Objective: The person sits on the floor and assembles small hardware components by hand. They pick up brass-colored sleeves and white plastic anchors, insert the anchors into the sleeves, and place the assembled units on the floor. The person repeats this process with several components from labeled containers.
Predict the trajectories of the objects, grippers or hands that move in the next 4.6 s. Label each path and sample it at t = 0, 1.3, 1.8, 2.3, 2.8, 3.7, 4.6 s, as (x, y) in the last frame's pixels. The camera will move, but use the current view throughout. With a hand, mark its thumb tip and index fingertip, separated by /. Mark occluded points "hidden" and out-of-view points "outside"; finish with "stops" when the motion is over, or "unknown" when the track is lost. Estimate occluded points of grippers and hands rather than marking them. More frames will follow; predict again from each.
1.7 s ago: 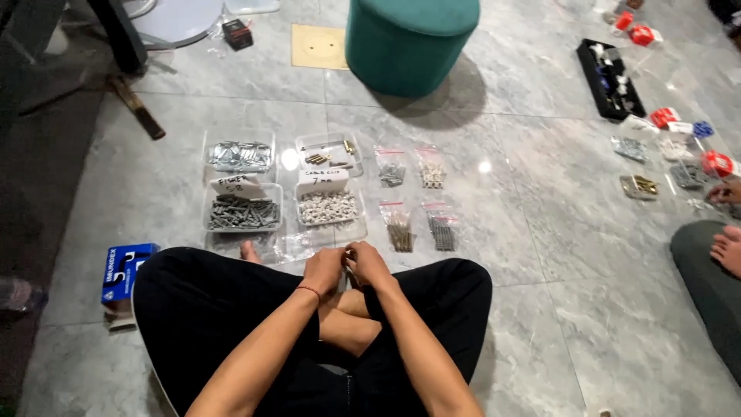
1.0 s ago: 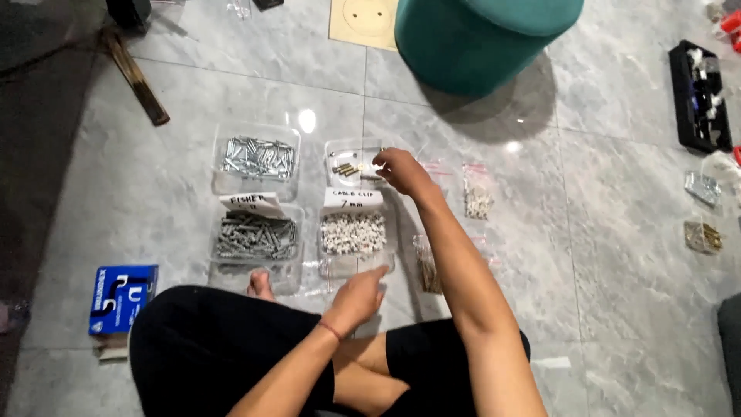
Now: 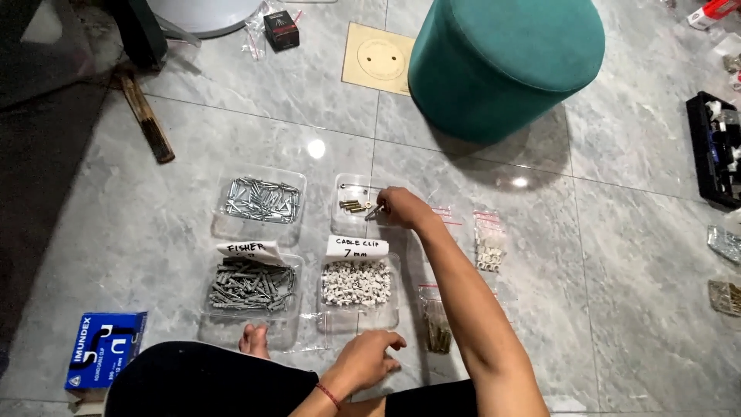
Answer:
brass anchor sleeve: (377, 210) hidden hidden (343, 306) (343, 305) hidden (342, 304)
left hand: (394, 368)/(401, 348) (361, 292)/(354, 270) (336, 285)/(355, 278) (328, 279)/(357, 283) (328, 279)/(354, 283) (344, 284)/(356, 290) (326, 279)/(350, 275)
right hand: (388, 217)/(382, 207) (367, 263)/(367, 255) (337, 313)/(340, 292) (380, 216)/(388, 207) (365, 219)/(371, 209) (353, 215)/(351, 209) (363, 212)/(365, 201)

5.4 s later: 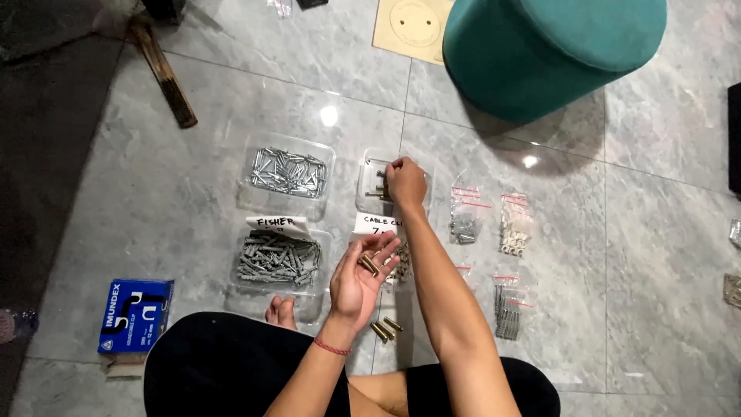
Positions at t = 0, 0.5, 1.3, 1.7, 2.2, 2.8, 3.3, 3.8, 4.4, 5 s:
brass anchor sleeve: (368, 266) (368, 266) (381, 284) (393, 297) (409, 316) (431, 340) outside outside outside outside
metal anchor bolt: (370, 264) (370, 264) hidden hidden hidden (397, 323) outside outside outside outside
small brass nut: hidden (406, 176) (412, 288) (405, 304) hidden hidden hidden hidden hidden hidden
left hand: (353, 243)/(374, 236) (354, 242)/(373, 235) (388, 265)/(393, 248) (396, 290)/(404, 268) (395, 306)/(404, 291) (385, 321)/(392, 307) outside/(452, 391) outside outside outside
right hand: (389, 166)/(394, 169) (405, 175)/(408, 171) (409, 291)/(414, 281) (402, 311)/(407, 303) (393, 322)/(399, 311) (431, 351)/(439, 340) outside outside outside outside

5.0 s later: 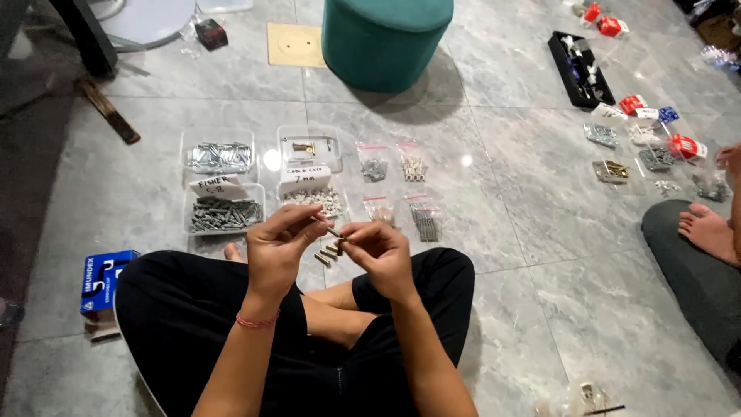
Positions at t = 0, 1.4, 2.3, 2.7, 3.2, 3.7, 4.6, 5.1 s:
brass anchor sleeve: (335, 233) (341, 234) (326, 249) stops
left hand: (326, 223)/(321, 206) (343, 247)/(339, 227) (321, 245)/(317, 239) stops
right hand: (341, 246)/(351, 243) (350, 238)/(352, 238) (328, 252)/(334, 249) (327, 252)/(333, 247) (328, 253)/(331, 248) (335, 246)/(329, 261) (327, 255)/(326, 253) (323, 256)/(327, 248)

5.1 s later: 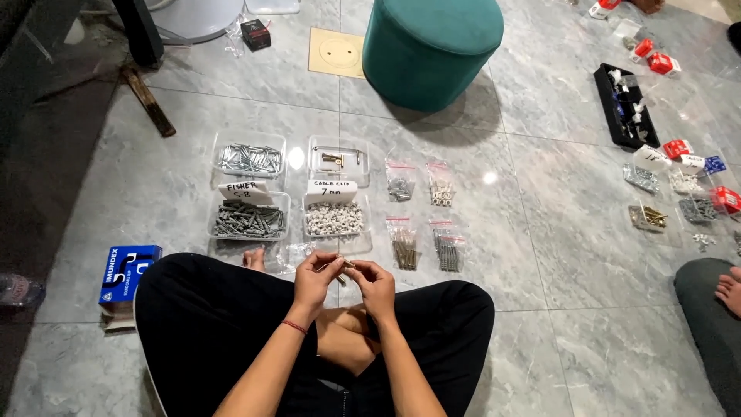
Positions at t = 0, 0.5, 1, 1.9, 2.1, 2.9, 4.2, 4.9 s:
right hand: (345, 272)/(349, 263) (348, 268)/(353, 258) (348, 270)/(353, 264) (361, 261)/(356, 273) (358, 263)/(353, 280) (351, 267)/(353, 276) (348, 259)/(353, 252) (347, 261)/(354, 255)

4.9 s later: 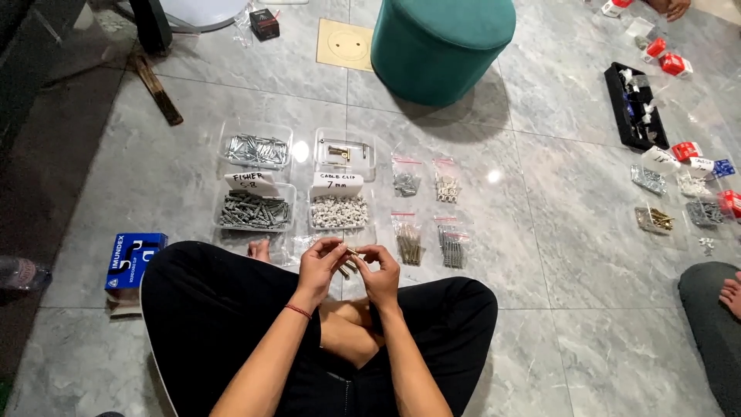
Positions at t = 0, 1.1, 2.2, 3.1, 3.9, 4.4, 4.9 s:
brass anchor sleeve: (352, 251) (359, 237) (352, 246) hidden (351, 243) stops
left hand: (345, 246)/(340, 240) (357, 236)/(350, 231) (350, 241)/(346, 244) stops
right hand: (351, 257)/(358, 251) (360, 244)/(361, 235) (354, 251)/(357, 244) (363, 243)/(364, 239) (356, 249)/(359, 241) stops

